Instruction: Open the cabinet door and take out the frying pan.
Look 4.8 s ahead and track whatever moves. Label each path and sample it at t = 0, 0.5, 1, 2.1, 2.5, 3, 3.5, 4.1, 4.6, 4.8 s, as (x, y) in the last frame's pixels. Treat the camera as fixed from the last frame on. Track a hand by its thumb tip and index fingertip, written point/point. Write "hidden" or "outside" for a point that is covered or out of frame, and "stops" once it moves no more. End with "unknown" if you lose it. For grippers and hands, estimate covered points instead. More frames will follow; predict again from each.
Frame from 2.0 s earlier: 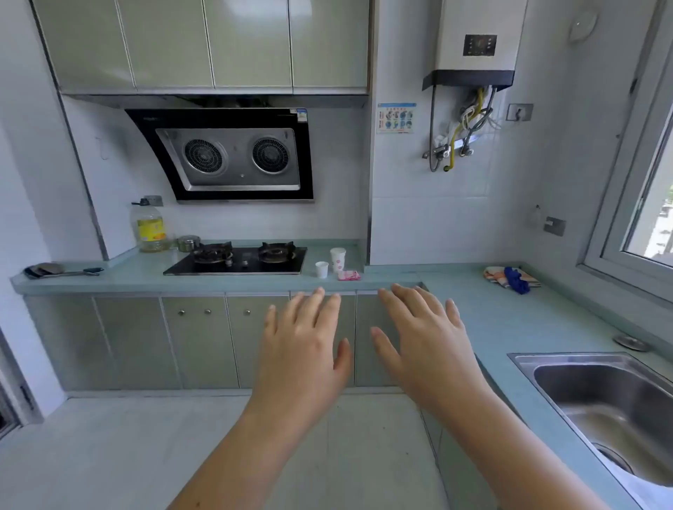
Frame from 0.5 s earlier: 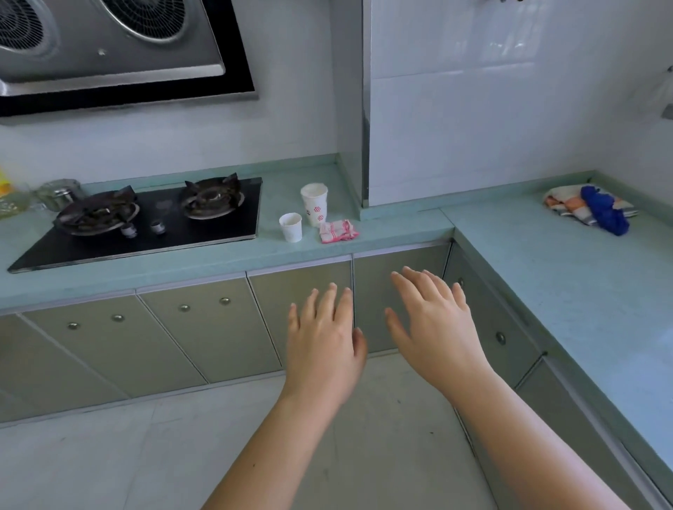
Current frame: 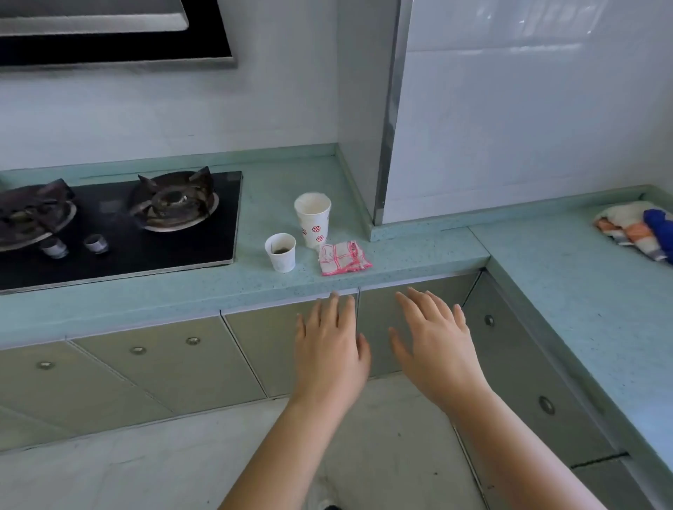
green cabinet door: (288, 349) (288, 349) (288, 349) (301, 340) (290, 349) (271, 375) (234, 400) (226, 404) (183, 421) (183, 421)
left hand: (355, 359)/(345, 318) (328, 294)/(315, 278) (337, 290)/(335, 283) (358, 310)/(348, 305) (360, 333)/(351, 330) (318, 411)/(311, 399) (216, 475)/(208, 459) (199, 477)/(163, 462) (274, 380)/(252, 362) (287, 359)/(267, 344)
right hand: (394, 334)/(402, 300) (352, 291)/(354, 276) (363, 285)/(363, 269) (375, 303)/(373, 286) (370, 330)/(365, 315) (337, 402)/(334, 367) (263, 432)/(259, 390) (255, 433)/(252, 391) (312, 362)/(311, 332) (316, 350)/(313, 329)

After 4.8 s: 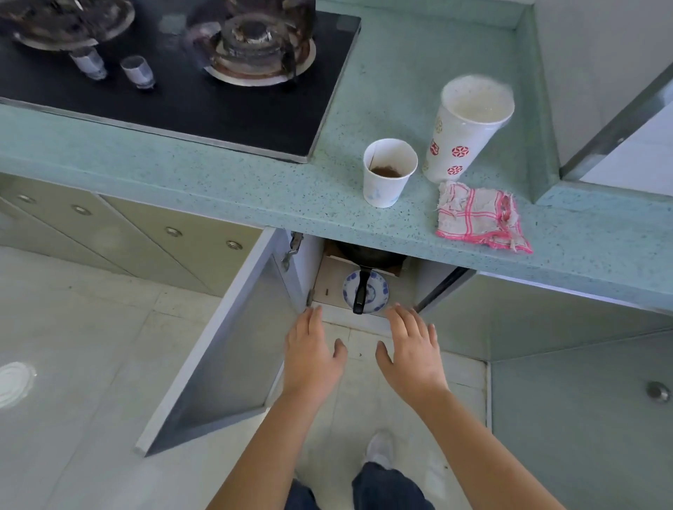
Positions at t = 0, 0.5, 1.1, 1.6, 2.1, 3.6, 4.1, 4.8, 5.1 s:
black frying pan: (369, 257) (369, 257) (365, 267) (364, 271) (366, 269) (358, 282) (346, 307) (316, 365) (301, 461)
left hand: (337, 333)/(317, 299) (350, 311)/(337, 295) (360, 294)/(353, 285) (364, 297)/(360, 286) (367, 294)/(361, 281) (367, 315)/(363, 298) (364, 353)/(364, 339) (337, 421)/(340, 396) (325, 493)/(333, 467)
right hand: (381, 338)/(386, 303) (366, 305)/(375, 289) (364, 281)/(365, 279) (361, 279)/(357, 284) (359, 275)/(355, 281) (353, 295)/(354, 300) (345, 331)/(347, 333) (321, 382)/(321, 390) (313, 435)/(312, 449)

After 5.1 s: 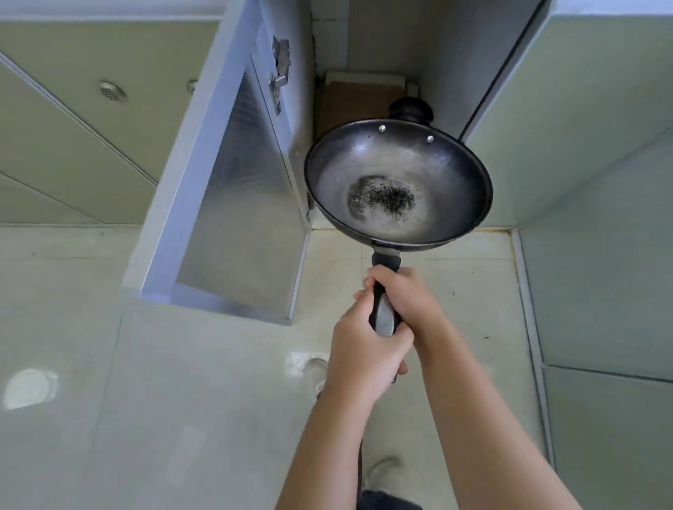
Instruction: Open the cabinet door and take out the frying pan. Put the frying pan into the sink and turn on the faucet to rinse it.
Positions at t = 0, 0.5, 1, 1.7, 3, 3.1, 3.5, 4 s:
black frying pan: (397, 184) (503, 231) outside hidden hidden hidden hidden hidden
left hand: (401, 323)/(403, 296) outside/(556, 458) unknown
right hand: (365, 278)/(371, 286) (487, 426)/(508, 457) unknown

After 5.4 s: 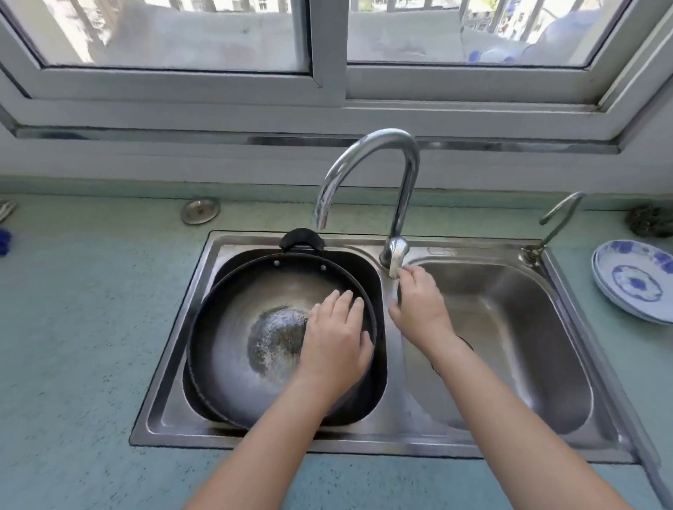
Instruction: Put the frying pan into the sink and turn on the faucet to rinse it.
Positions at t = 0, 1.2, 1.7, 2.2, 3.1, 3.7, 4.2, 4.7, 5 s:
black frying pan: (280, 339) (280, 339) (280, 339) (270, 356) (278, 344) (285, 340) (283, 344) (276, 338) (276, 347)
left hand: (363, 338)/(354, 319) (366, 331)/(351, 315) (290, 432)/(284, 398) outside outside outside outside outside outside
right hand: (398, 305)/(402, 274) (398, 297)/(396, 269) (344, 380)/(348, 350) outside/(282, 474) (247, 486)/(228, 509) (236, 484)/(237, 484) (270, 473)/(260, 500) (262, 475)/(247, 496) (245, 481)/(233, 507)

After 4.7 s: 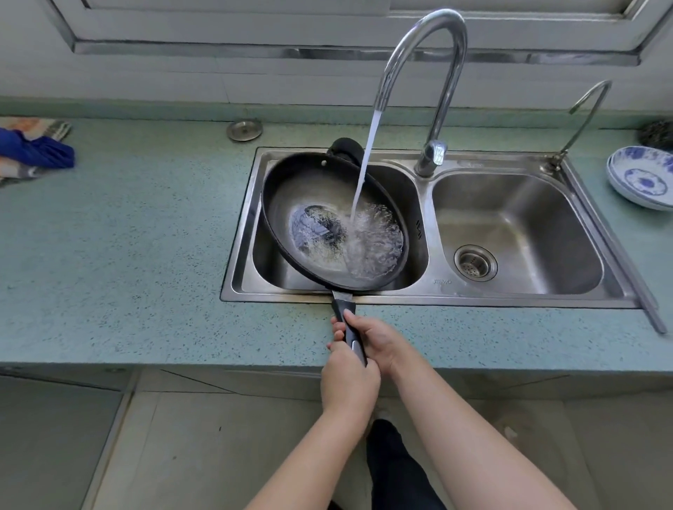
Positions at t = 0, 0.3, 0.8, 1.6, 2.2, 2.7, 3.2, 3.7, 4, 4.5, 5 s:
black frying pan: (334, 222) (337, 227) (337, 227) (314, 204) (318, 200) (335, 208) (343, 213) (347, 201) (349, 190) (349, 186) (348, 185)
left hand: (361, 355)/(349, 349) (349, 357)/(345, 355) (357, 358)/(351, 361) (321, 348)/(316, 343) (324, 353)/(323, 343) (314, 362)/(309, 351) (333, 367)/(329, 362) (342, 356)/(339, 357) (340, 333)/(335, 335) (344, 326)/(341, 328) (348, 325)/(345, 329)
right hand: (339, 312)/(331, 321) (326, 315)/(323, 325) (324, 317)/(326, 321) (298, 312)/(309, 311) (299, 313)/(307, 313) (291, 310)/(296, 316) (300, 318)/(309, 322) (308, 307)/(318, 311) (309, 287)/(317, 293) (313, 282)/(322, 287) (315, 281)/(326, 284)

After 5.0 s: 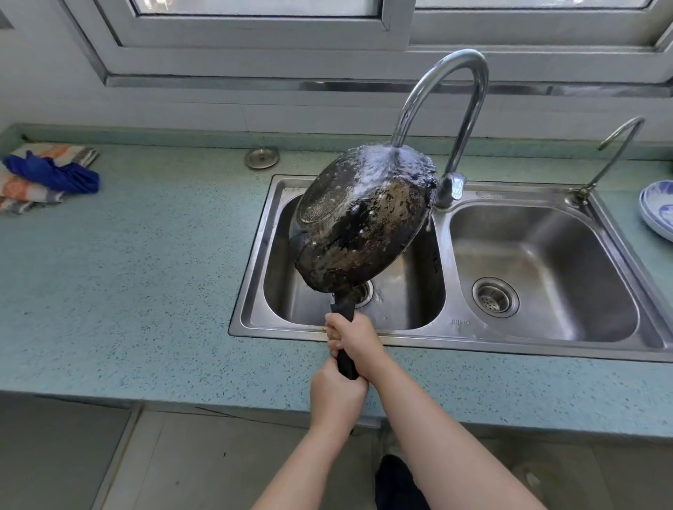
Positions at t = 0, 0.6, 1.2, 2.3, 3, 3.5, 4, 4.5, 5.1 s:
black frying pan: (363, 218) (363, 220) (386, 238) (358, 257) (357, 264) (374, 259) (377, 254) (371, 243) (381, 233)
left hand: (359, 370)/(355, 374) (361, 377)/(358, 379) (390, 410)/(388, 410) (365, 417)/(363, 416) (346, 394)/(335, 401) (347, 417)/(349, 415) (337, 415)/(337, 412) (317, 398)/(317, 405) (343, 389)/(335, 398)
right hand: (325, 320)/(336, 325) (326, 324)/(335, 330) (353, 343)/(361, 353) (337, 353)/(348, 356) (323, 355)/(344, 372) (344, 341)/(340, 359) (327, 340)/(340, 353) (319, 336)/(326, 345) (334, 336)/(337, 340)

